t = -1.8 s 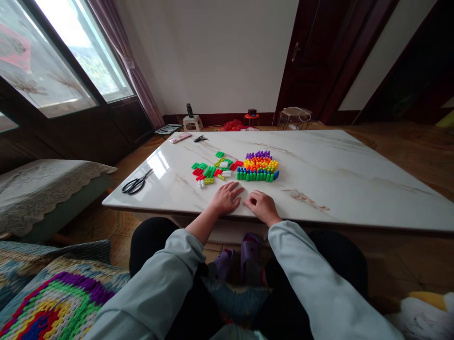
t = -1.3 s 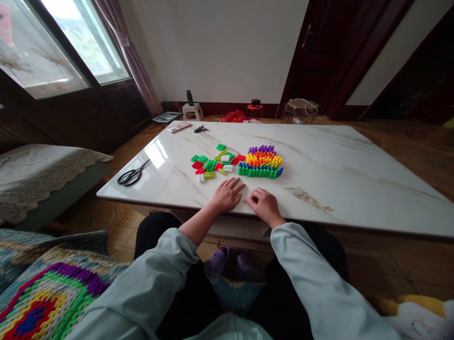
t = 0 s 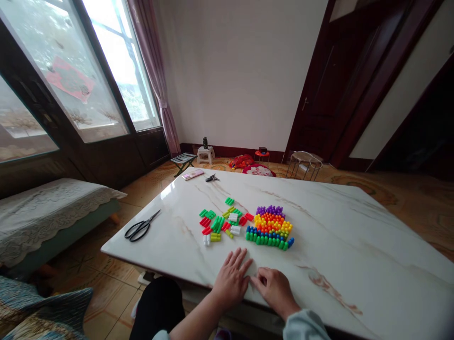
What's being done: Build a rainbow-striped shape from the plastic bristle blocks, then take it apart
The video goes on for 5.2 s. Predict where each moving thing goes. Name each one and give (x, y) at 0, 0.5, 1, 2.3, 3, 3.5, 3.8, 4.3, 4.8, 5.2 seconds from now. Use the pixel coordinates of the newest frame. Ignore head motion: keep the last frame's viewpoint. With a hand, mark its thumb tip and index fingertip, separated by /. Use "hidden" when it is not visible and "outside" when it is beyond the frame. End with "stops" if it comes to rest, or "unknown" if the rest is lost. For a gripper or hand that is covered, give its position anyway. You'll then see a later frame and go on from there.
green plastic block: hidden hidden hidden (209, 210) (213, 207) (249, 247) (252, 250) (263, 252) (285, 250) (277, 249)
left hand: (251, 280)/(255, 260) (238, 241)/(238, 222) (236, 230)/(242, 222) (210, 214)/(208, 206) (211, 213)/(214, 205) (251, 250)/(249, 251) (253, 256)/(252, 257) (255, 256)/(255, 257) (253, 252)/(256, 253) (253, 251)/(256, 253)
right hand: (257, 273)/(261, 283) (269, 263)/(273, 273) (269, 263)/(273, 274) (269, 263)/(273, 273) (269, 263)/(272, 272) (268, 262)/(271, 270) (261, 258)/(264, 248) (264, 258)/(266, 254) (288, 254)/(289, 252) (284, 251)/(284, 248)

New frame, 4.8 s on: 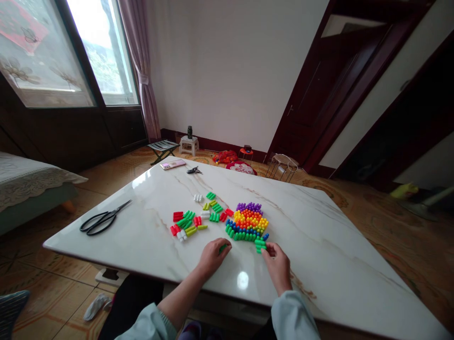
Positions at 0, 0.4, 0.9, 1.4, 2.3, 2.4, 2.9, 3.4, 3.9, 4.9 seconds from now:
green plastic block: (223, 248) (222, 248) (222, 249) (222, 247) (223, 239) (224, 239) (233, 247) (236, 247) (242, 245) hidden
left hand: (230, 247)/(232, 249) (230, 247)/(233, 248) (230, 247)/(232, 249) (230, 246)/(232, 248) (222, 246)/(226, 231) (224, 247)/(226, 233) (225, 249)/(231, 246) (228, 250)/(232, 245) (229, 251)/(233, 250) (228, 250)/(232, 250)
right hand: (263, 249)/(264, 247) (259, 247)/(259, 244) (249, 252)/(248, 246) (269, 245)/(272, 239) (252, 246)/(253, 242) (238, 248)/(239, 241) (237, 250)/(232, 247) (238, 248)/(234, 243) (240, 255)/(239, 256) (234, 251)/(232, 239)

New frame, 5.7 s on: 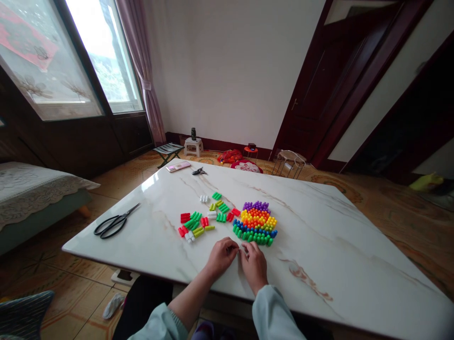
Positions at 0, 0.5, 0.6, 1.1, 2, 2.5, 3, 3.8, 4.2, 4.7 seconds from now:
lime-green plastic block: (219, 203) (219, 203) (219, 203) (222, 208) (230, 218) (236, 242) stops
left hand: (235, 250)/(239, 250) (232, 251)/(237, 251) (231, 248)/(237, 248) (213, 202)/(214, 200) (231, 219)/(229, 217) (236, 242)/(236, 240) (220, 231)/(221, 238) (236, 245)/(238, 241) (233, 241)/(236, 243) (227, 240)/(230, 237)
right hand: (243, 250)/(240, 246) (236, 249)/(237, 251) (236, 249)/(237, 251) (237, 250)/(236, 254) (234, 249)/(236, 250) (235, 246)/(238, 244) stops

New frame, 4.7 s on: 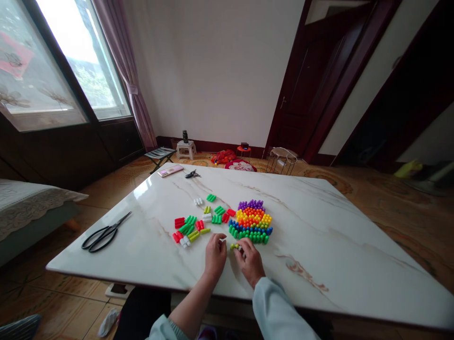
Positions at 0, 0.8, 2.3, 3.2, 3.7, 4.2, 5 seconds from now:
lime-green plastic block: (235, 246) (273, 226) (273, 226) hidden hidden hidden hidden
lime-green plastic block: (207, 210) (207, 210) hidden (233, 245) (270, 236) (277, 228) (275, 229)
left hand: (224, 242)/(227, 239) (224, 243)/(229, 241) (210, 209)/(207, 207) (225, 250)/(229, 246) (228, 248)/(231, 246) (226, 246)/(230, 246) (219, 244)/(226, 240)
right hand: (239, 249)/(236, 246) (275, 227)/(273, 223) (233, 246)/(232, 248) (231, 246)/(231, 246) (273, 238)/(272, 234) (278, 230)/(278, 227) (233, 249)/(232, 252)

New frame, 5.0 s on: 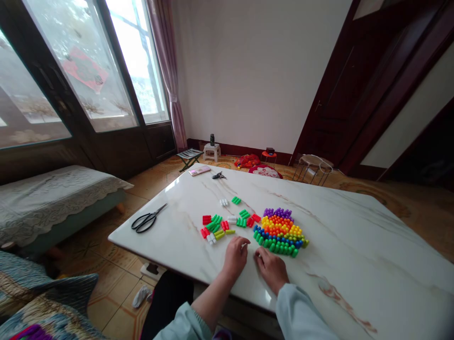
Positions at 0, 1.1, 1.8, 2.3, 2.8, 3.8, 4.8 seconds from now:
lime-green plastic block: (230, 231) (256, 248) (306, 247) (306, 244) (307, 246) (307, 246) hidden
lime-green plastic block: (219, 234) (219, 234) (219, 234) (219, 234) (219, 234) (261, 250) (311, 252)
left hand: (244, 247)/(250, 244) (254, 248)/(257, 245) (256, 246)/(256, 245) (256, 246)/(256, 246) (253, 247)/(255, 244) (249, 254)/(254, 251) (255, 255)/(258, 254)
right hand: (257, 255)/(255, 258) (257, 252)/(255, 245) (308, 252)/(310, 250) (309, 247)/(312, 245) (260, 256)/(259, 260) (255, 256)/(256, 249) (308, 251)/(310, 252)

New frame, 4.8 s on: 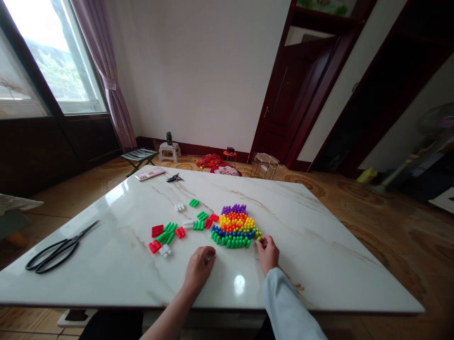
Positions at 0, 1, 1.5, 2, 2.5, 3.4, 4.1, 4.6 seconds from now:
green plastic block: (199, 225) (199, 225) (199, 225) (201, 230) (207, 244) (246, 252) (251, 245) (250, 244)
left hand: (212, 257)/(215, 254) (210, 257)/(215, 254) (203, 240)/(209, 233) (201, 233)/(204, 230) (203, 240)/(208, 238) (217, 253)/(221, 253) stops
right hand: (258, 239)/(261, 239) (234, 254)/(235, 256) (216, 261)/(217, 265) (216, 262)/(217, 265) (216, 259)/(217, 246) (253, 253)/(248, 248) (254, 247)/(253, 241) (251, 247)/(252, 246)

